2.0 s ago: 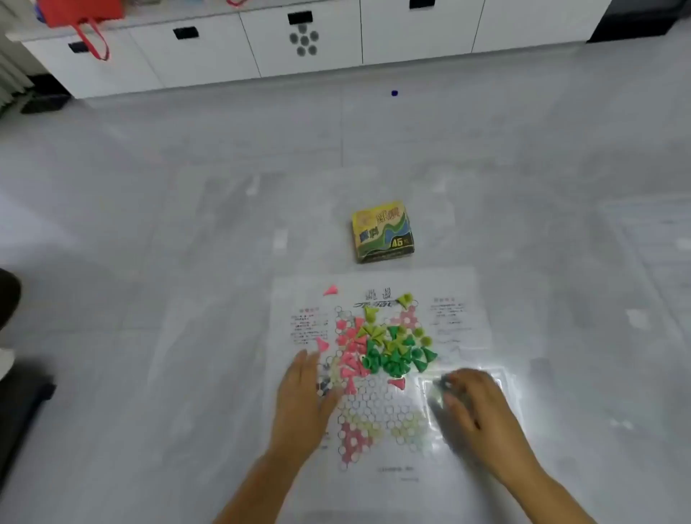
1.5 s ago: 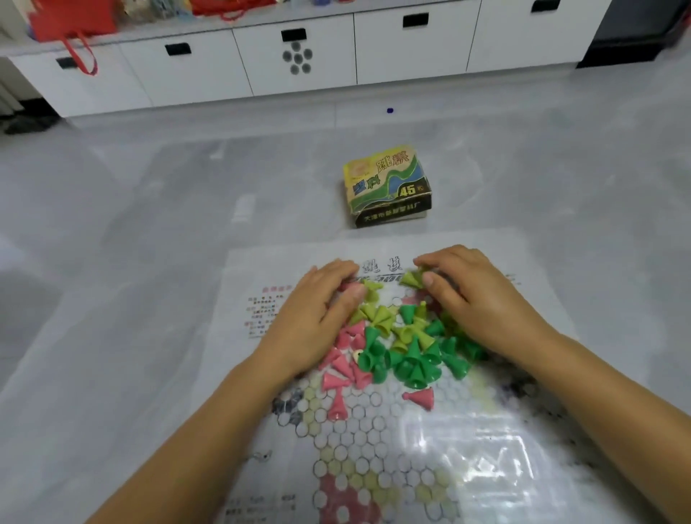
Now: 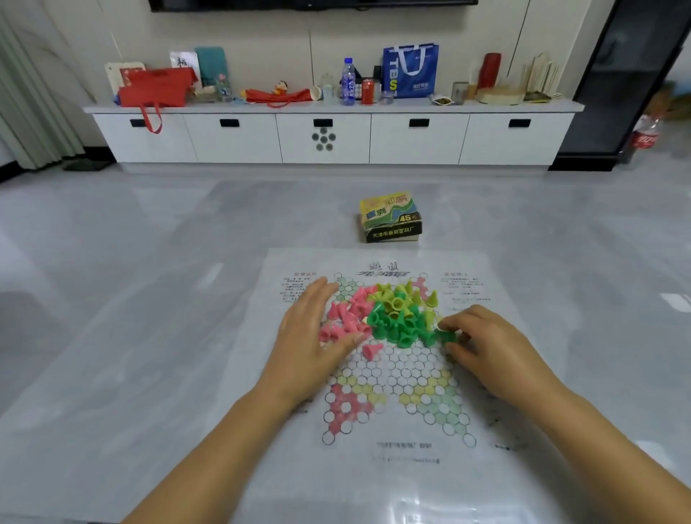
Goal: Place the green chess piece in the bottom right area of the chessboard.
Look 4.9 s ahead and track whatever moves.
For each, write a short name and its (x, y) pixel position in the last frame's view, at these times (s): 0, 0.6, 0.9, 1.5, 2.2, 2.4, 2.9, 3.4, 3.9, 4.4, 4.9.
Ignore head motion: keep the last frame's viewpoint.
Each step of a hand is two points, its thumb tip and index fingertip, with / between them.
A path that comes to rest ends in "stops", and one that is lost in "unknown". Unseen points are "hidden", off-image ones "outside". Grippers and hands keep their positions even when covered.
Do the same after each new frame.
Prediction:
green cone piece: (446, 336) (458, 352) (466, 375) (470, 435) stops
green cone piece: (429, 338) (429, 338) (429, 338) (429, 338) (422, 333) (431, 323) (463, 354) (463, 378) (468, 405) (467, 416) (467, 417)
left hand: (369, 328)/(343, 274) (391, 355)/(393, 308) (430, 391)/(433, 332) (424, 385)/(413, 329) (419, 386)/(412, 346) (417, 385)/(409, 351) (419, 386)/(409, 357) (420, 387)/(405, 363) (414, 386)/(405, 360) (415, 386)/(408, 357) (415, 358)/(418, 330)
right hand: (443, 335)/(435, 314) (459, 353)/(452, 347) (466, 377)/(458, 366) (465, 441)/(463, 434) (416, 336)/(427, 322) (427, 326)/(428, 313) (461, 363)/(456, 353) (461, 389)/(456, 374) (470, 409)/(463, 402) (467, 420)/(456, 409) (473, 389)/(462, 388)

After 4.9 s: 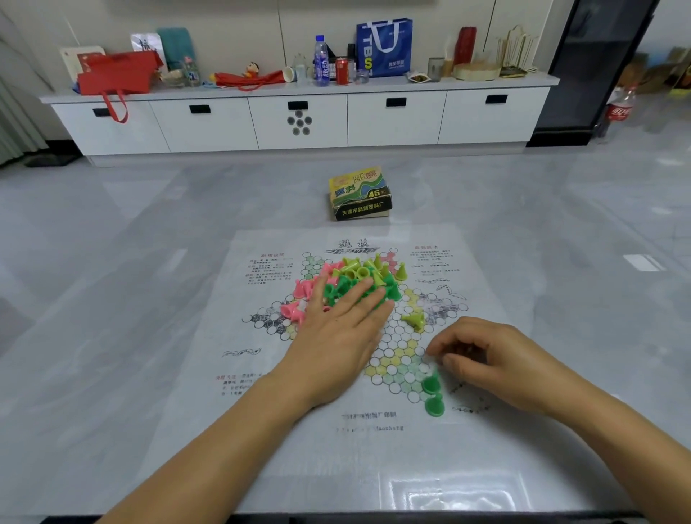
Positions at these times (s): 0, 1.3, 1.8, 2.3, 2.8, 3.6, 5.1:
green cone piece: hidden (393, 375) (415, 393) stops
green cone piece: hidden hidden hidden hidden (397, 294) (422, 323) (427, 362)
green cone piece: hidden (359, 323) (359, 323) (359, 323) (366, 328) (357, 342) (382, 349)
left hand: (381, 330)/(385, 303) (400, 379)/(405, 356) (425, 394)/(425, 377) (406, 381)/(418, 371) (353, 344)/(369, 324) (368, 337)/(375, 312) (403, 349)/(398, 334)
right hand: (437, 357)/(425, 355) (438, 376)/(428, 361) (434, 382)/(422, 368) (435, 363)/(425, 355) (416, 287)/(406, 269) (428, 312)/(418, 312) (428, 363)/(421, 355)

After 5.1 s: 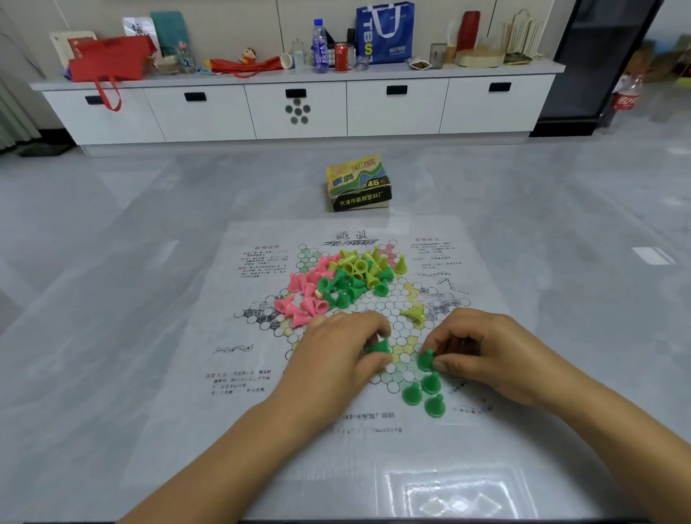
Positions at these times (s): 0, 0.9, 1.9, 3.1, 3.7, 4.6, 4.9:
green cone piece: (380, 347) (406, 369) stops
green cone piece: hidden hidden hidden (371, 355) (378, 370) (392, 381) (391, 380)
green cone piece: (381, 288) (381, 288) (381, 288) (378, 297) (411, 285) (430, 293) (436, 296)
left hand: (401, 347)/(397, 331) (410, 359)/(415, 350) (344, 322)/(353, 321) (385, 360)/(382, 353) (385, 375)/(392, 358) (399, 386)/(401, 366) (402, 387)/(402, 365)
right hand: (428, 361)/(420, 353) (428, 359)/(420, 352) (432, 345)/(420, 342) (380, 293)/(383, 280) (418, 282)/(416, 282) (412, 281)/(409, 282) (443, 289)/(432, 284)

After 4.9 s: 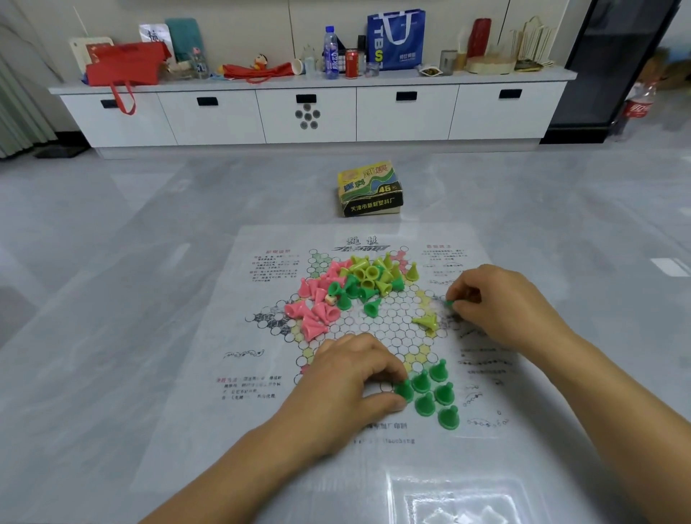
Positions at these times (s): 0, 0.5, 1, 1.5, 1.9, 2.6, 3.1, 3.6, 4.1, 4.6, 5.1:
green cone piece: (449, 305) (474, 331) (440, 348) (434, 352) stops
green cone piece: (371, 309) (371, 309) (371, 309) (371, 309) (375, 330) (407, 354) (417, 364) stops
green cone piece: hidden hidden hidden hidden hidden (337, 289) (337, 289) (336, 292) (336, 295) (370, 315) (396, 368)
left hand: (415, 397)/(415, 374) (369, 340)/(371, 333) (352, 341)/(356, 332) (356, 327)/(368, 301) (382, 329)/(380, 320) (411, 346)/(417, 339) (420, 353)/(430, 337) (356, 307)/(360, 290) (343, 297)/(346, 279) (374, 321)/(377, 315) (392, 369)/(404, 354)
right hand: (456, 297)/(445, 292) (472, 330)/(468, 329) (441, 348)/(434, 341) (437, 350)/(430, 342) (438, 345)/(429, 340) (439, 337)/(428, 335) (438, 335)/(429, 334) (440, 333)/(428, 332) (455, 315)/(443, 315) (461, 309)/(453, 300) (452, 323)/(447, 315)

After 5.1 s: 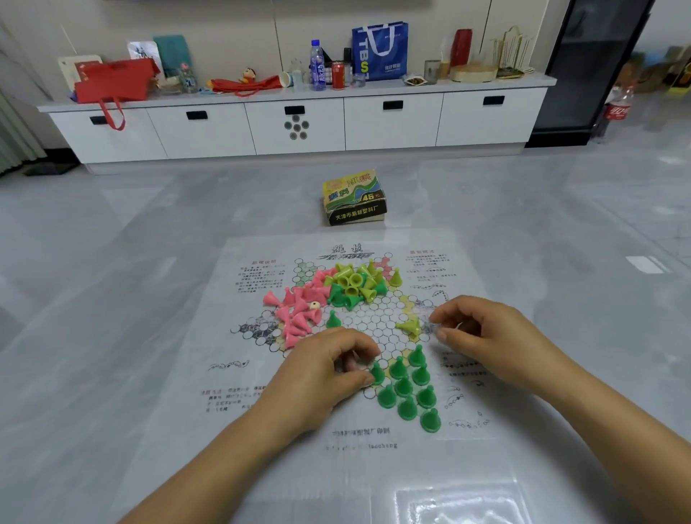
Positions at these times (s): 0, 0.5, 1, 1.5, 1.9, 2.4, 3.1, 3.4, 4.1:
green cone piece: (334, 320) (334, 320) (334, 320) (335, 329) (334, 341) (346, 382) (365, 387) stops
green cone piece: (380, 287) (380, 287) (380, 287) (379, 288) (403, 294) (430, 304) (437, 334) (435, 335) (425, 337)
left hand: (374, 374)/(385, 359) (382, 376)/(389, 365) (337, 315)/(339, 298) (345, 325)/(344, 315) (349, 336)/(351, 325) (357, 377)/(360, 361) (368, 389)/(371, 380) (374, 394)/(376, 366) (353, 374)/(374, 358)
right hand: (433, 327)/(427, 319) (430, 329)/(426, 324) (420, 298)/(417, 297) (394, 286)/(370, 270) (403, 295)/(392, 280) (419, 307)/(423, 303) (437, 332)/(432, 325) (435, 333)/(429, 327) (427, 333)/(417, 328)

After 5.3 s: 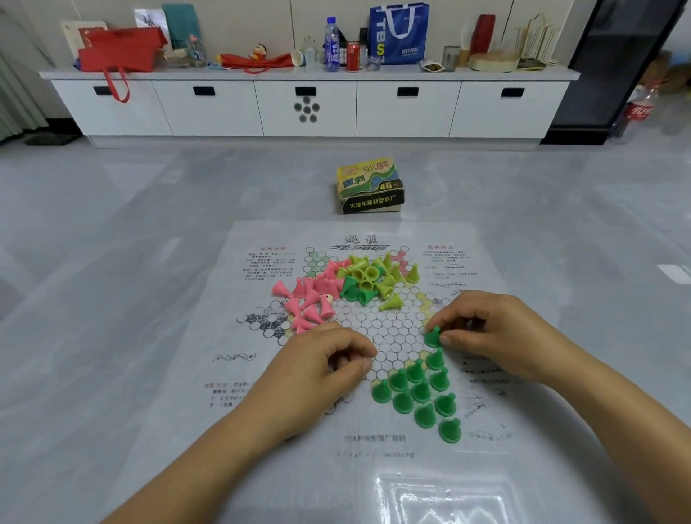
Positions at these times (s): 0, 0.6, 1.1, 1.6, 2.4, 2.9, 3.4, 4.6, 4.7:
green cone piece: (365, 296) (365, 296) (369, 294) (363, 319) (388, 339) (407, 349) (414, 352) stops
green cone piece: hidden hidden hidden hidden (348, 295) (348, 295) (348, 295) (356, 307) (368, 315)
left hand: (372, 360)/(384, 355) (368, 348)/(380, 344) (360, 327)/(374, 308) (353, 335)/(356, 327) (389, 331)/(398, 316) (403, 340)/(409, 332) (406, 341)/(418, 331) (361, 307)/(369, 290) (371, 319)/(379, 306)
right hand: (435, 335)/(424, 327) (436, 341)/(422, 333) (435, 321)/(426, 318) stops

